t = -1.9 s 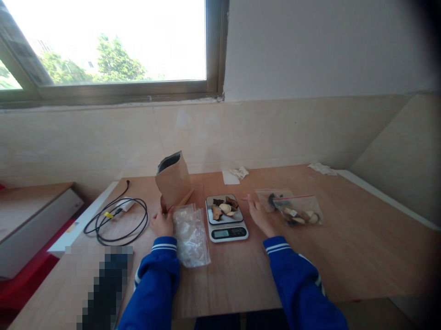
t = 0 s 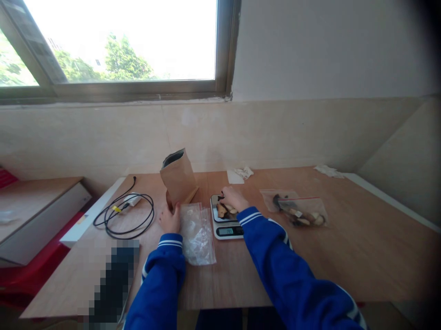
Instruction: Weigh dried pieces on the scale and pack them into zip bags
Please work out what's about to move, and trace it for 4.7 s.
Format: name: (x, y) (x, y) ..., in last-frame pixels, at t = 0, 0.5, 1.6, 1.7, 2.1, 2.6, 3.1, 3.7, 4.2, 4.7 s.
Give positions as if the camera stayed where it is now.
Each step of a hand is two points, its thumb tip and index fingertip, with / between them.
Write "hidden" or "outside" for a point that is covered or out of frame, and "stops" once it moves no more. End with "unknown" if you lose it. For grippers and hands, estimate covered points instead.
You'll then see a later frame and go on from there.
clear zip bag with red seal: (198, 235) (198, 235) (198, 235) (198, 235) (198, 235) (198, 235) (198, 235) (191, 232) (203, 231) (201, 207)
small dark dried piece: (221, 197) (255, 190) hidden hidden (275, 223) stops
left hand: (178, 204)/(170, 203) (178, 203)/(168, 201) (178, 204)/(168, 201) (178, 204)/(169, 201) (178, 205)/(172, 205) (173, 204)/(166, 201) (167, 209)/(163, 207) (211, 251)/(210, 228) (211, 236)/(211, 222) (191, 208)/(188, 203)
right hand: (222, 202)/(223, 200) (245, 193)/(249, 197) (223, 200)/(219, 197) (224, 199)/(221, 195) (256, 203)/(251, 202) (253, 213)/(251, 212) (257, 215)/(254, 214) (266, 219)/(260, 216) (232, 231)/(228, 228) (252, 218)/(244, 215)

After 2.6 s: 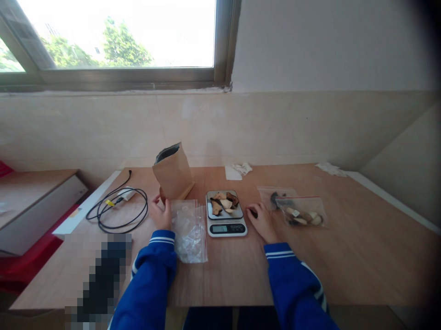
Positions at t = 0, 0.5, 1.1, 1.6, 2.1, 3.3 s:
clear zip bag with red seal: (189, 232) (189, 232) (184, 228) (194, 228) (192, 205) (196, 208)
left hand: (167, 199)/(160, 196) (160, 205)/(156, 203) (204, 247)/(204, 224) (203, 234)/(203, 220) (182, 205)/(180, 200) (191, 207)/(186, 201)
right hand: (249, 210)/(247, 210) (253, 213)/(250, 212) (262, 217)/(256, 214) (225, 230)/(221, 226) (246, 217)/(238, 214) (233, 205)/(231, 198)

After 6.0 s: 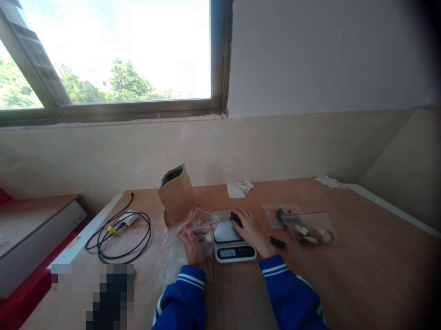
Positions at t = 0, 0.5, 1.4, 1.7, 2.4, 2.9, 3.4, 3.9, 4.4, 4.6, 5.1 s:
clear zip bag with red seal: (202, 229) (202, 228) (203, 226) (218, 245) (228, 255) (230, 252) stops
handful of pale dried pieces: (207, 237) hidden hidden (225, 245) (232, 253) (235, 251) stops
curved dark brown dried piece: (236, 219) (232, 207) (206, 224) hidden hidden hidden hidden hidden hidden hidden hidden
right hand: (235, 218)/(231, 211) (224, 209)/(223, 206) (208, 234)/(211, 218) (231, 232)/(220, 224) (249, 238)/(243, 239) (252, 239)/(247, 238) (255, 239)/(247, 237) (257, 238)/(252, 235) stops

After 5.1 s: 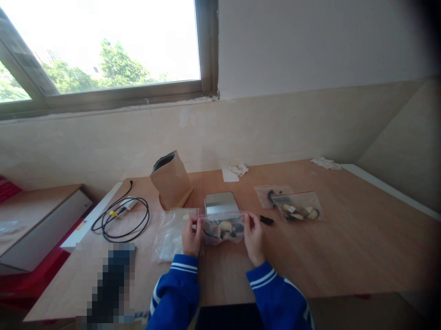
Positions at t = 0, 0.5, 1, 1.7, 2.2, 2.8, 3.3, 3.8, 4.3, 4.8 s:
right hand: (247, 216)/(243, 216) (244, 217)/(242, 216) (242, 217)/(242, 217) (243, 218)/(243, 216) (239, 218)/(237, 218) (240, 219)/(237, 218) (240, 219)/(237, 219) (235, 221)/(233, 220) stops

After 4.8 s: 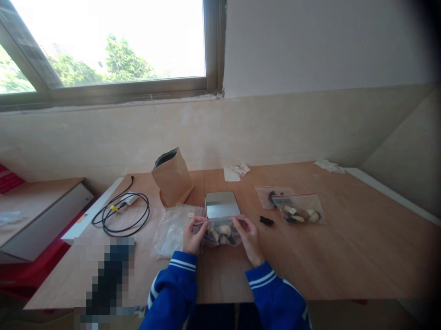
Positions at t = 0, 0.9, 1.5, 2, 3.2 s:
clear zip bag with red seal: (221, 232) (221, 233) (222, 236) (221, 236) (219, 241)
handful of pale dried pieces: (225, 231) (226, 232) (225, 235) (225, 236) (223, 244)
left hand: (207, 222)/(206, 222) (211, 224)/(210, 224) (214, 226)/(213, 228) (215, 228)/(215, 228) (217, 230)/(216, 232)
right hand: (234, 220)/(232, 220) (232, 221)/(231, 219) (227, 226)/(226, 227) (227, 227)/(226, 227) (222, 229)/(223, 233)

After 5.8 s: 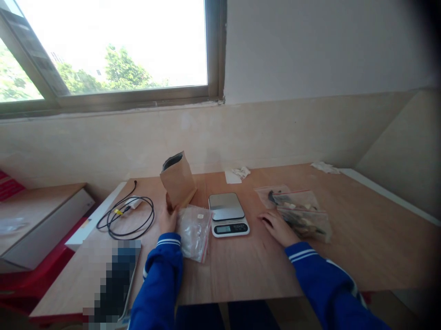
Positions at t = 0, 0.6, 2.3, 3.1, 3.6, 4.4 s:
brown kraft paper pouch: hidden (188, 190) (196, 212) (193, 195) (189, 189) (188, 189)
few brown dried pieces: hidden hidden hidden (227, 208) (222, 205) (219, 204)
right hand: (263, 220)/(255, 216) (227, 198)/(220, 190) (196, 225)/(190, 216) (221, 208)/(214, 197) (222, 200)/(221, 190) (219, 211)/(214, 208)

